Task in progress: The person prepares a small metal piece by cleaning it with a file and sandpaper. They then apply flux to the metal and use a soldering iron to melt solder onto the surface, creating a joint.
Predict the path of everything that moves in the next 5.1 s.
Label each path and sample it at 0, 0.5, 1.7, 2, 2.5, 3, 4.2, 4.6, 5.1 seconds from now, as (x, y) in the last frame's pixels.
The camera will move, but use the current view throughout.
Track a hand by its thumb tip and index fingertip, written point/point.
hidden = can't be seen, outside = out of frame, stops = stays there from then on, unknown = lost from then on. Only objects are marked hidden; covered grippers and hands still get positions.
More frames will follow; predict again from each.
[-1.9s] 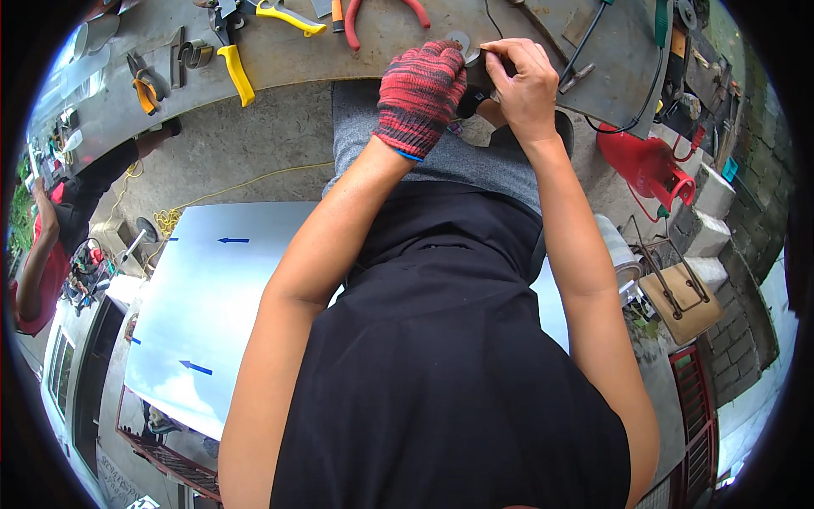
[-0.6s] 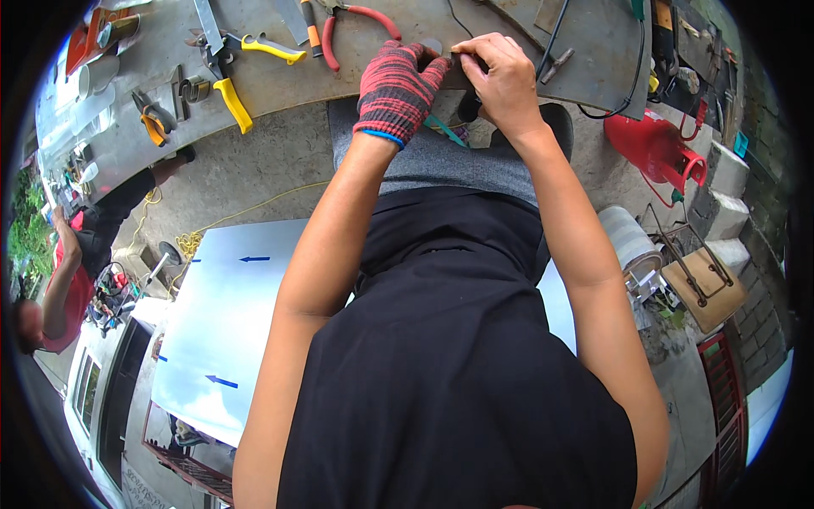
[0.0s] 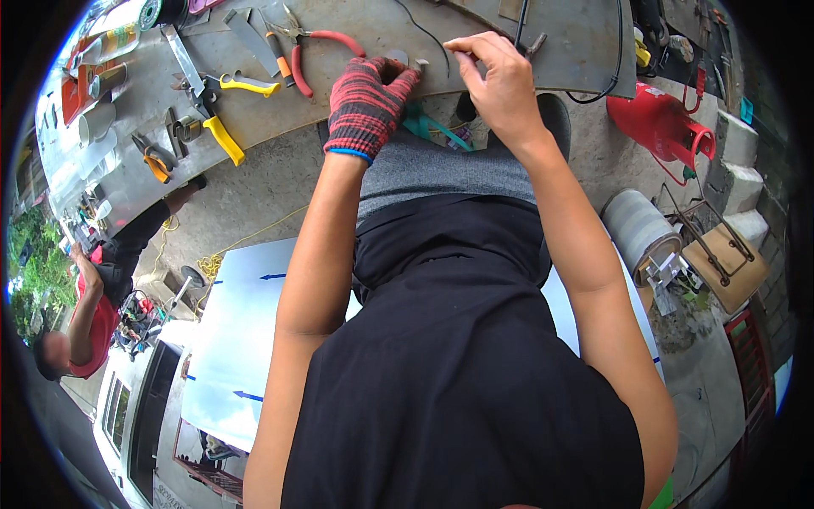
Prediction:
teal plastic stool: (426, 125) (426, 125) (419, 233) (435, 222) (409, 228) (400, 211) (398, 213) (402, 217) (425, 234)
left hand: (413, 75)/(400, 71) (397, 93)/(392, 80) (395, 227)/(368, 231) (402, 224)/(372, 230) (396, 238)/(374, 241) (397, 250)/(385, 250) (396, 254)/(385, 254) (396, 251)/(380, 249) (386, 236)/(371, 235)
right hand: (460, 55)/(452, 46) (480, 131)/(481, 123) (568, 86)/(560, 78) (450, 169)/(443, 166) (437, 92)/(433, 86) (432, 80)/(427, 66) (429, 62)/(422, 58) (418, 78)/(419, 69) (488, 173)/(493, 166)

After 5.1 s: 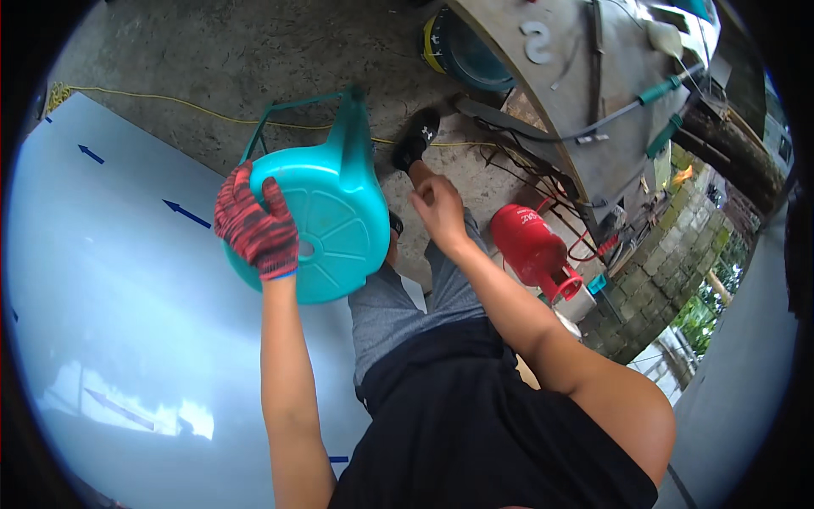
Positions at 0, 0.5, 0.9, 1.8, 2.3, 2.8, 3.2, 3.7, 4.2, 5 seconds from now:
teal plastic stool: (312, 210) (313, 207) (311, 205) (435, 107) stops
small bent metal strip: hidden hidden (555, 203) (574, 120) (527, 74) (521, 110) (498, 86) (495, 91) (529, 82) (543, 110)
left hand: (270, 176)/(248, 163) (266, 177)/(244, 164) (253, 176)/(231, 166) (593, 138)/(573, 108) (514, 113)/(505, 69) (486, 161)/(499, 102) (491, 139)/(498, 88) (478, 137)/(479, 86) (501, 126)/(516, 78) (484, 50)/(524, 34)
right hand: (411, 194)/(423, 191) (454, 245)/(474, 238) (578, 180)/(586, 183) (619, 114)/(608, 114) (566, 77)/(558, 86) (532, 121)/(524, 148) (554, 148)/(551, 143) (548, 107)/(567, 97) (538, 97)/(540, 112) (547, 121)/(545, 134)

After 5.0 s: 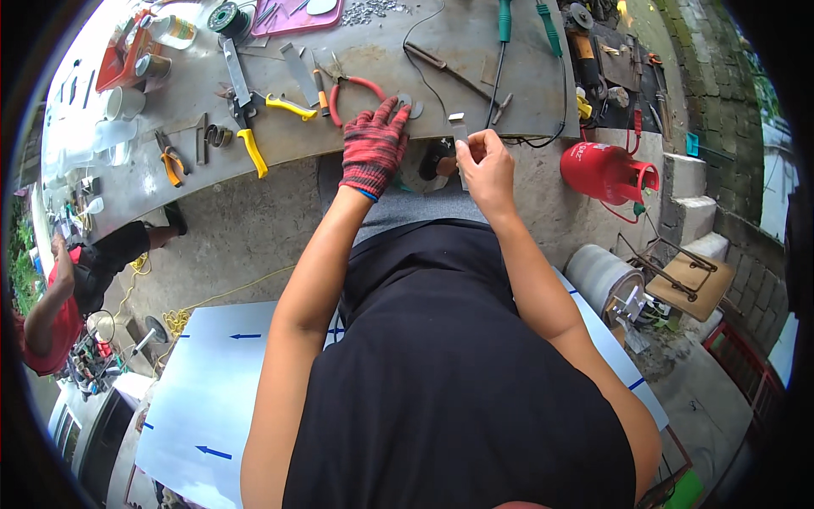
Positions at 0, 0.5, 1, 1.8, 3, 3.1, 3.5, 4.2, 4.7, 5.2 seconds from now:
small bent metal strip: (459, 130) (420, 122) (421, 119) (423, 111) stops
left hand: (403, 137)/(407, 108) (422, 130)/(414, 125) (420, 130)/(412, 121) (422, 128)/(416, 116) (415, 127)/(404, 107) (417, 130)/(406, 111) (420, 134)/(411, 125) (422, 132)/(411, 124) (424, 130)/(413, 126) (427, 120)/(412, 119)
right hand: (460, 142)/(468, 146) (418, 147)/(431, 142) (431, 116)/(431, 106) (434, 107)/(433, 102) stops

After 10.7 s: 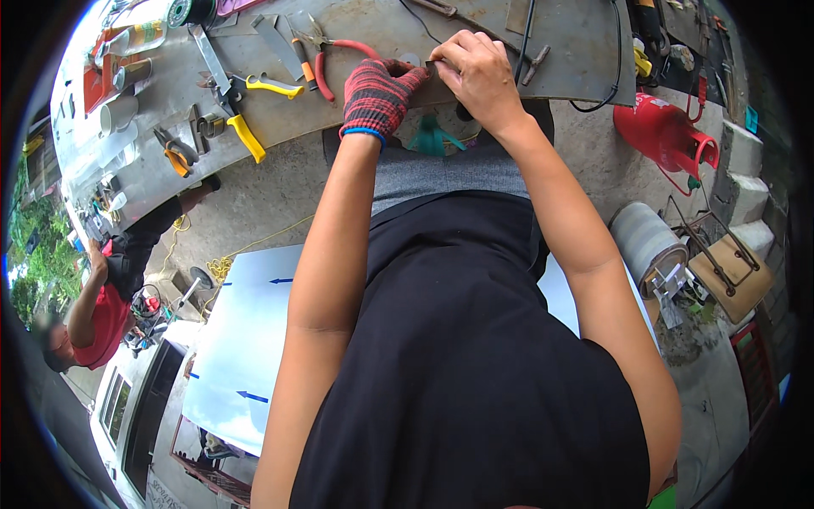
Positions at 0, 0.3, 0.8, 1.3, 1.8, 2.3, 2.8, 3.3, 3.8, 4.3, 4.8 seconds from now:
left hand: (426, 73)/(410, 73) (427, 72)/(412, 73) (433, 75)/(413, 76) (436, 77)/(419, 79) (438, 79)/(419, 80) (439, 79)/(422, 80) (438, 79)/(425, 81) (436, 75)/(421, 78) (424, 74)/(406, 77) stops
right hand: (438, 65)/(437, 59) (440, 64)/(438, 58) outside outside outside outside outside outside (456, 59)/(459, 51) (432, 74)/(440, 67) (441, 72)/(452, 67)

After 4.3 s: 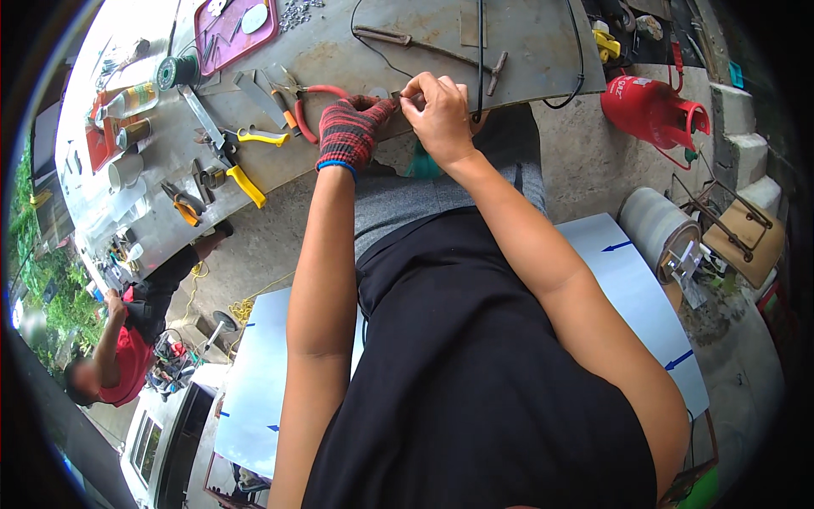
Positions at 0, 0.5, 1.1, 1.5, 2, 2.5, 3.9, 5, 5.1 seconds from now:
white-handled flux brush: hidden hidden hidden hidden hidden outside (436, 83) stops
right hand: (403, 102)/(409, 94) (411, 98)/(420, 92) outside outside outside outside (453, 75)/(456, 72) stops

